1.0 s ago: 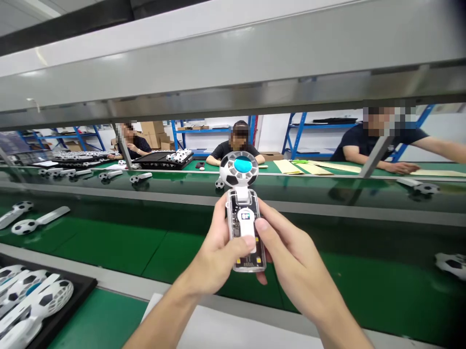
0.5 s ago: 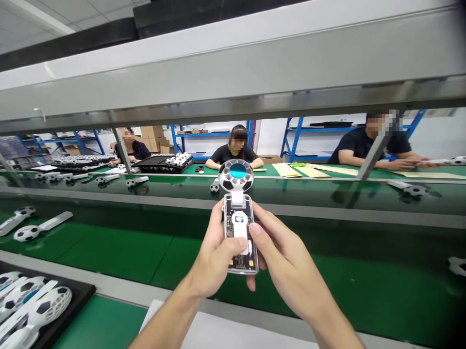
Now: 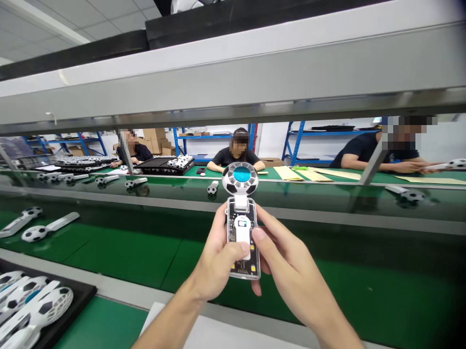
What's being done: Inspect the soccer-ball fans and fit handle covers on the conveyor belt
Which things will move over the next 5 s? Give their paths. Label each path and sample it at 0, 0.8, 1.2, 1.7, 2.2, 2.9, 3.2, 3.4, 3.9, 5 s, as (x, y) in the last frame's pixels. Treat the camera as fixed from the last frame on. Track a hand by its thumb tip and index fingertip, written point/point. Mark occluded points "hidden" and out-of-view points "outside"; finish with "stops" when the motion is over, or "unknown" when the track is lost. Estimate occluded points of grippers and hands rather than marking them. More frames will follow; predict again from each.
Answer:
soccer-ball handheld fan: (242, 222) (262, 237) (284, 235) (291, 243) (301, 253) (248, 286) (225, 262) (218, 278) (229, 287) (224, 280)
left hand: (254, 242)/(244, 204) (275, 258)/(259, 219) (243, 230)/(236, 204) (208, 208)/(209, 201) (233, 218)/(237, 215) (248, 230)/(249, 212) (229, 214)/(221, 199) (236, 218)/(232, 208) (234, 215)/(249, 227) (241, 225)/(244, 227)
right hand: (249, 227)/(244, 201) (260, 221)/(245, 214) (269, 226)/(271, 219) unknown

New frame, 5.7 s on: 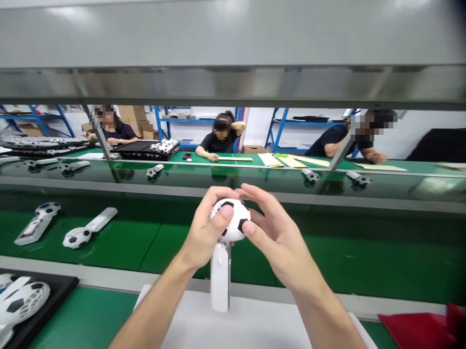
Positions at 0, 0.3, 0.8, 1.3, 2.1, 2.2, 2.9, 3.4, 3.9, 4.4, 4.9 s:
soccer-ball handheld fan: (224, 247) (218, 248) (224, 252) (209, 229) (294, 231) (298, 234) (399, 250) stops
soccer-ball handheld fan: (90, 229) (90, 229) (90, 229) (90, 229) (90, 229) (90, 229) (139, 224) (220, 250) (223, 238) (229, 197) (221, 202)
left hand: (231, 203)/(236, 198) (231, 201)/(236, 201) (237, 211)/(242, 211) (195, 183)/(205, 182) (156, 210)/(149, 210) (155, 215)/(147, 214) (164, 214)/(162, 208) (236, 218)/(233, 213) (219, 207)/(229, 216) (221, 198)/(207, 178) (216, 196)/(199, 170)
right hand: (242, 219)/(241, 186) (242, 225)/(234, 190) (242, 230)/(231, 200) (212, 248)/(203, 215) (287, 231)/(293, 232) (289, 231)/(294, 232) (269, 207)/(267, 201) (237, 229)/(232, 198) (249, 232)/(247, 208) (257, 205)/(260, 193) (239, 226)/(225, 202)

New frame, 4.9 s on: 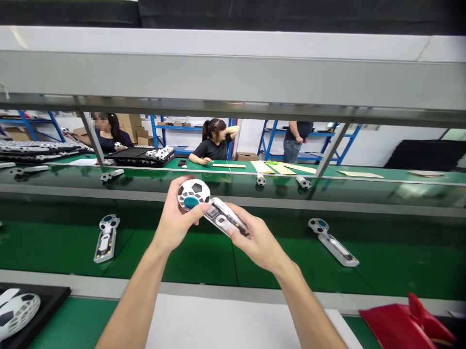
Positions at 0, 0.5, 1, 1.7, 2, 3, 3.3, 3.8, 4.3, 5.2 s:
soccer-ball handheld fan: (213, 208) (211, 203) (190, 213) (187, 220) (191, 220) (191, 221) (203, 221) (313, 214) (359, 238) (294, 232)
soccer-ball handheld fan: (106, 238) (106, 238) (106, 238) (106, 238) (106, 238) (106, 238) (106, 238) (106, 238) (183, 244) (249, 213)
left hand: (210, 203)/(194, 179) (203, 199)/(192, 180) (187, 199)/(185, 194) (188, 199)/(185, 197) (194, 195)/(190, 196) (195, 199)/(190, 199) (208, 209)/(205, 204) (177, 207)/(171, 204) (184, 226)/(175, 217) (199, 203)/(198, 194)
right hand: (230, 231)/(218, 209) (229, 225)/(221, 204) (219, 237)/(205, 209) (212, 241)/(201, 214) (213, 242)/(203, 213) (210, 244)/(202, 215) (206, 243)/(205, 223) (286, 206)/(289, 208) (320, 239)/(327, 232) (295, 217)/(278, 213)

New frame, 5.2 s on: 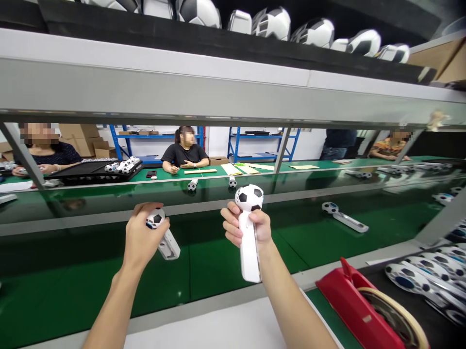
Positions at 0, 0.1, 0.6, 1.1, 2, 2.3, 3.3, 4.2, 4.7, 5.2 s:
soccer-ball handheld fan: (250, 231) (247, 231) (241, 232) (248, 240) (277, 234) stops
soccer-ball handheld fan: (164, 234) (162, 234) (150, 238) (134, 236) (155, 228) (153, 231) (155, 236) (179, 226) hidden hidden
left hand: (165, 217)/(163, 208) (166, 217)/(165, 207) (167, 217)/(167, 206) (168, 215)/(163, 202) (169, 213)/(156, 194) (176, 216)/(158, 185) (164, 209)/(155, 185) (158, 207)/(153, 191) (166, 208)/(172, 206) (196, 220)/(202, 216)
right hand: (251, 216)/(238, 214) (245, 215)/(231, 212) (233, 220)/(237, 212) (239, 228)/(244, 221) (189, 254)/(182, 213) (190, 243)/(184, 211) (187, 249)/(183, 209) (195, 235)/(196, 208) unknown

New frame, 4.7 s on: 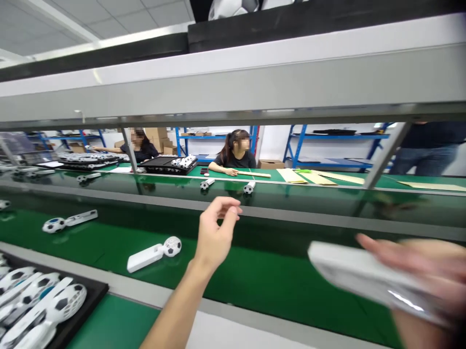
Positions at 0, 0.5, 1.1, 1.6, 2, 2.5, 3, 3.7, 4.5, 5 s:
soccer-ball handheld fan: hidden hidden (255, 252) (238, 245) (238, 245) (242, 242) (288, 222) (292, 250) (319, 255) (319, 255)
soccer-ball handheld fan: (154, 254) (154, 254) (154, 254) (154, 254) (154, 254) (154, 254) (199, 266) (258, 296) (296, 332) (236, 221)
left hand: (235, 206)/(239, 205) (270, 227)/(273, 223) (237, 201)/(243, 212) (224, 194)/(236, 209) (223, 196)/(239, 209) (222, 195)/(236, 208) (240, 246)/(233, 237) (244, 258)/(236, 249) outside/(303, 299) (247, 220)/(225, 204)

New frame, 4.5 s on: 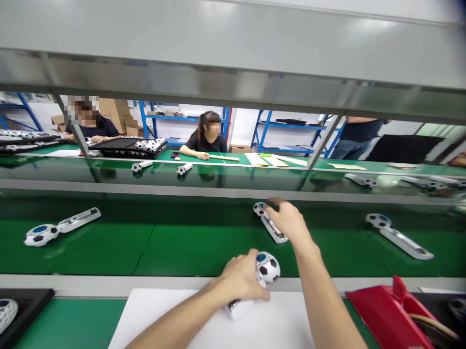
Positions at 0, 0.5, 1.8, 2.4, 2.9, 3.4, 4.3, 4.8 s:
soccer-ball handheld fan: (253, 283) (205, 201) (227, 209) (219, 214) (220, 214) (220, 213) (239, 232) (249, 217)
left hand: (268, 300)/(260, 258) (216, 198)/(195, 185) (214, 189)/(203, 166) (205, 185)/(200, 167) (206, 184)/(201, 167) (207, 184)/(203, 168) (220, 194)/(224, 183) (193, 203)/(193, 200)
right hand: (266, 205)/(268, 200) (211, 232)/(213, 199) (231, 233)/(219, 205) (222, 247)/(211, 204) (221, 237)/(212, 204) (222, 238)/(213, 201) (232, 211)/(227, 216) unknown

